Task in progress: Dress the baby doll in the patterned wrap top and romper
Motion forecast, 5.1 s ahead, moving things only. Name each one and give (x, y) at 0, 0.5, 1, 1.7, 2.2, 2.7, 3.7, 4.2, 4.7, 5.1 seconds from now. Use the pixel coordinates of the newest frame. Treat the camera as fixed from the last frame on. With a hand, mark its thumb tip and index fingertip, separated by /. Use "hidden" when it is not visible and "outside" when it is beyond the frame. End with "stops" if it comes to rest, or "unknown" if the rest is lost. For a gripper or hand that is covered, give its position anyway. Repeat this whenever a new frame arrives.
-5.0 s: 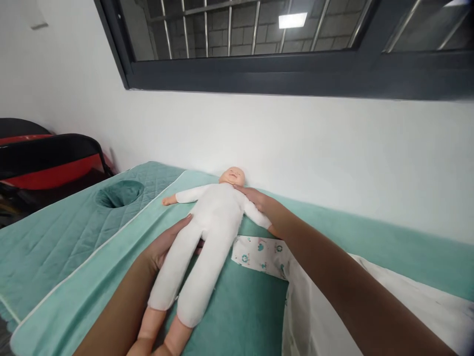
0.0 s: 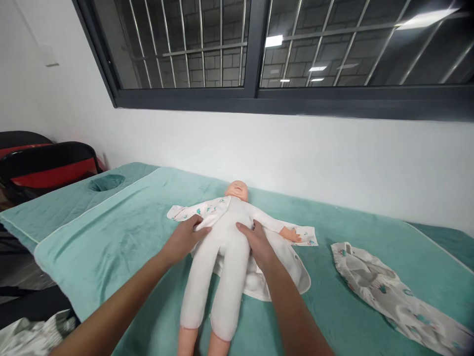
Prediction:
baby doll with white cloth body: (227, 233) (235, 238) (235, 231) (220, 227) (217, 229) (227, 231) (192, 234) stops
patterned white wrap top: (237, 235) (254, 240) (254, 240) (248, 243) (249, 239) (242, 220) (202, 220) (185, 228) stops
patterned white romper pants: (396, 299) (396, 299) (396, 299) (396, 299) (396, 299) (396, 299) (396, 299) (396, 299) (396, 299) (437, 341)
left hand: (210, 229)/(205, 230) (230, 248)/(237, 246) (265, 211)/(267, 200) (249, 207)/(255, 207) (246, 212)/(247, 212) (255, 205)/(259, 206) (201, 243)/(208, 232) (185, 255)/(193, 254) (176, 241)/(182, 246) (183, 243)/(186, 248)

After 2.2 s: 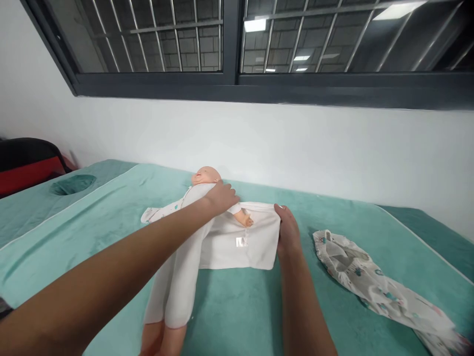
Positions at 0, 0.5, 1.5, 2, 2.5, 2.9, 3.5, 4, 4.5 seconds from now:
baby doll with white cloth body: (195, 229) (206, 231) (161, 240) stops
patterned white wrap top: (230, 237) (219, 219) (171, 223) (150, 235) stops
patterned white romper pants: (378, 287) (378, 287) (378, 287) (378, 287) (378, 287) (404, 313) outside outside hidden
left hand: (230, 207)/(231, 207) (239, 199)/(244, 200) (181, 244)/(188, 232) (163, 259)/(172, 257) (151, 245)/(160, 250) (160, 247)/(165, 251) (169, 276)/(174, 233) (157, 247)/(172, 219) (64, 199)/(68, 213)
right hand: (276, 205)/(280, 218) (226, 232)/(224, 213) (216, 246)/(226, 255) (228, 286)/(226, 290) (274, 281)/(273, 264) (327, 271)/(326, 266) (138, 247)/(147, 247) (143, 243)/(152, 241) (120, 251)/(154, 256)

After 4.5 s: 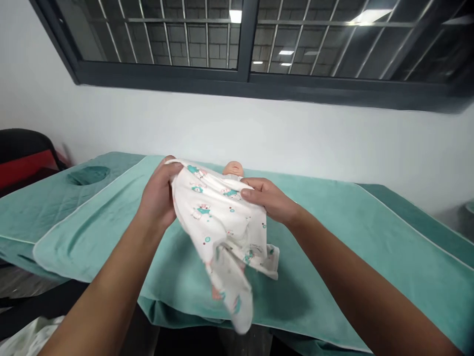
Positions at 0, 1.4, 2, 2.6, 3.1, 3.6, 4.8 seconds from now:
patterned white romper pants: (222, 225) (212, 242) (215, 246) (216, 284) (235, 302) (234, 280) (227, 247)
left hand: (188, 166)/(182, 178) (217, 203)/(216, 213) (219, 213)/(223, 208) (218, 252)/(226, 249) (236, 288)/(250, 269) (246, 258)/(254, 244) (221, 208)/(225, 206)
right hand: (238, 192)/(243, 202) (220, 201)/(212, 203) (221, 231)/(209, 219) (234, 273)/(218, 254) (247, 292)/(238, 274) (255, 254)/(251, 249) (251, 232)/(251, 227)

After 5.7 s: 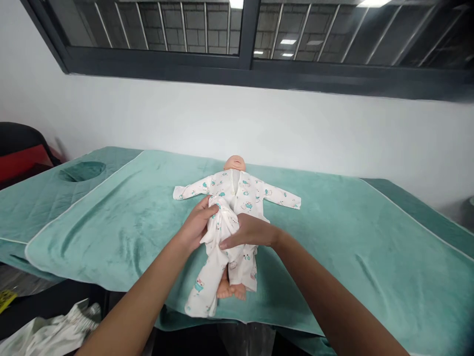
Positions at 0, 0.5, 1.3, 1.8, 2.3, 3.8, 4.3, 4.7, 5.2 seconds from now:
patterned white romper pants: (224, 252) (227, 257) (236, 293) (234, 304) (225, 286) (227, 251) (227, 251) (228, 253) (229, 247)
left hand: (227, 209)/(224, 203) (224, 214)/(228, 209) (213, 282)/(213, 270) (215, 298)/(214, 289) (206, 267)/(205, 261) (224, 213)/(228, 207) (180, 203)/(177, 207) (213, 225)/(212, 224) (214, 214)/(215, 210)
right hand: (223, 240)/(220, 233) (228, 246)/(221, 238) (223, 265)/(235, 260) (226, 269)/(224, 268) (223, 260)/(230, 260) (242, 217)/(244, 208) (298, 210)/(304, 212) (246, 231)/(248, 235) (256, 219)/(259, 223)

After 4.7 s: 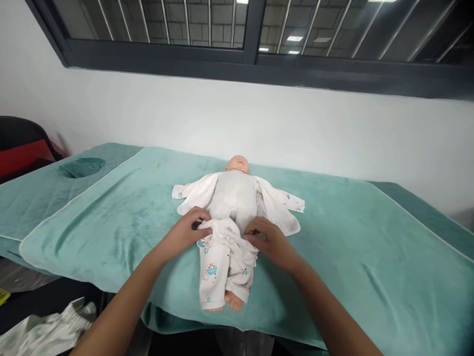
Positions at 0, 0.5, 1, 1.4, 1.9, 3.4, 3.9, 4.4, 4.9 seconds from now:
patterned white romper pants: (226, 259) (228, 251) (231, 236) (233, 235) (235, 233) (232, 238) (232, 239) (235, 239) (235, 231)
left hand: (211, 228)/(210, 226) (213, 215)/(214, 211) (218, 189)/(215, 189) (219, 189)/(220, 191) (218, 203)/(222, 194) (217, 197)/(219, 191) (214, 199)/(222, 195) (215, 194)/(221, 191) (223, 178)/(220, 182)
right hand: (245, 235)/(248, 239) (257, 222)/(260, 227) (254, 188)/(258, 193) (255, 195)/(259, 200) (258, 206)/(260, 206) (260, 203)/(260, 201) (262, 202)/(262, 203) (261, 196)/(256, 190) (255, 179)/(256, 187)

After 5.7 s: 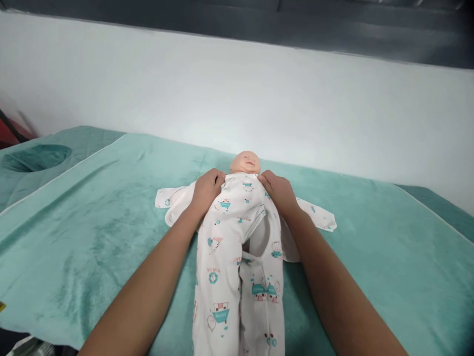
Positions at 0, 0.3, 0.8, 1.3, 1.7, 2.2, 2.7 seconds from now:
left hand: (224, 175)/(224, 183) (217, 177)/(220, 177) (211, 188)/(217, 188) (224, 187)/(223, 189) (219, 186)/(214, 193) (201, 183)/(201, 189) (219, 185)/(216, 193)
right hand: (259, 177)/(259, 185) (256, 174)/(261, 183) (271, 192)/(269, 191) (263, 186)/(260, 184) (251, 177)/(255, 181) (240, 173)/(247, 174) (260, 180)/(263, 179)

